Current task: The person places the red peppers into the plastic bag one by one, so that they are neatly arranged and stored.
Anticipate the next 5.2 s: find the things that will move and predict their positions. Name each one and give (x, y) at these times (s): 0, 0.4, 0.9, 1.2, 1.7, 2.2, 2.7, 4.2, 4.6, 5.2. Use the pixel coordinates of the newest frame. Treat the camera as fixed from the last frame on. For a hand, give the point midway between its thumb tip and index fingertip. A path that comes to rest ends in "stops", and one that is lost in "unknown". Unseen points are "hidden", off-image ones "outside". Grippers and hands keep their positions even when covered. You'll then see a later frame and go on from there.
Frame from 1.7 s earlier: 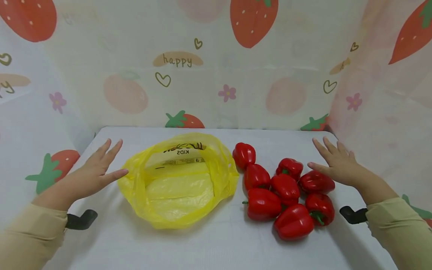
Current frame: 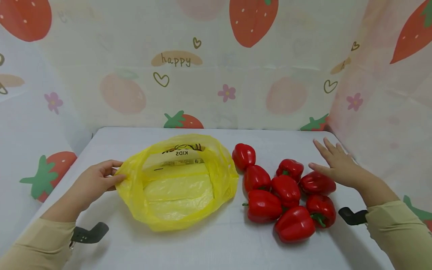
red bell pepper: (317, 184) (317, 184) (317, 184) (317, 184) (317, 184) (317, 182) (317, 183) (299, 158) (278, 152) (247, 148)
right hand: (302, 152) (306, 153) (311, 159) (311, 165) (311, 172) (308, 176) (309, 177) (292, 154) (273, 149) (244, 144)

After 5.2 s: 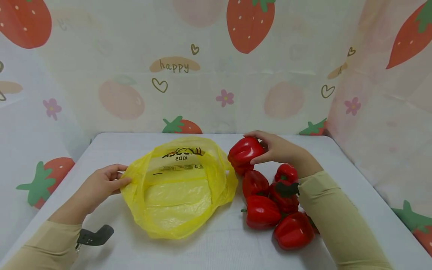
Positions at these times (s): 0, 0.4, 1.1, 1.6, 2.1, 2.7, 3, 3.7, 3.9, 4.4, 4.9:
red bell pepper: (246, 152) (224, 157) (191, 170) (176, 176) (176, 179) (179, 183) stops
right hand: (242, 148) (222, 153) (191, 164) (178, 170) (176, 172) (179, 175) (180, 174) (186, 166) (191, 162) (214, 152) (238, 151)

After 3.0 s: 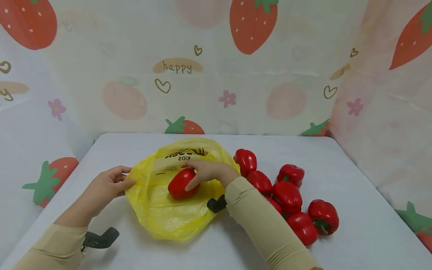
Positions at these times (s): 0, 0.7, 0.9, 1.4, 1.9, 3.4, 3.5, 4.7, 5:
right hand: (182, 174) (189, 166) (194, 162) (217, 152) (241, 151) (305, 184) (306, 187) (309, 202) (309, 201)

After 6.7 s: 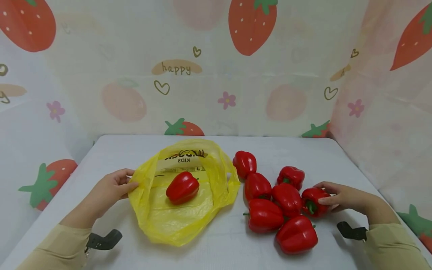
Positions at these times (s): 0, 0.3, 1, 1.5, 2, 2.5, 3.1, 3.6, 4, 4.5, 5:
red bell pepper: (315, 202) (317, 203) (314, 200) (317, 196) (317, 175) (290, 163) (235, 159) (202, 171) (193, 181) (188, 199) (186, 195)
right hand: (305, 192) (306, 192) (306, 195) (310, 191) (309, 174) (287, 162) (235, 157) (204, 168) (194, 178) (190, 191) (188, 187)

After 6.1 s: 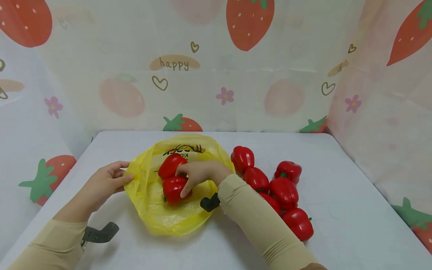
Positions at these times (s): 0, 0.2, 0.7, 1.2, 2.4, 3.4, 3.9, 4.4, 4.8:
right hand: (179, 184) (179, 184) (179, 181) (188, 168) (267, 150) (280, 165) (285, 166) (288, 170) (289, 167)

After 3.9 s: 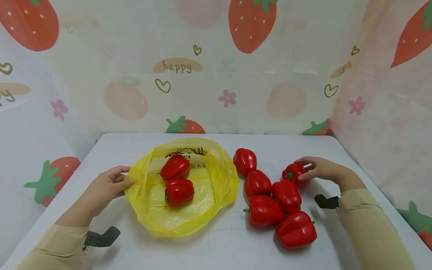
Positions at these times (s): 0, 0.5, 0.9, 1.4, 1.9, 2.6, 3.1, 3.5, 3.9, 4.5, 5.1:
red bell pepper: (296, 175) (296, 177) (296, 174) (297, 168) (285, 156) (243, 151) (220, 152) (210, 156) (205, 159) (200, 163) (194, 165)
right hand: (288, 168) (291, 172) (292, 170) (294, 164) (282, 152) (244, 147) (222, 149) (213, 152) (208, 155) (203, 158) (198, 159)

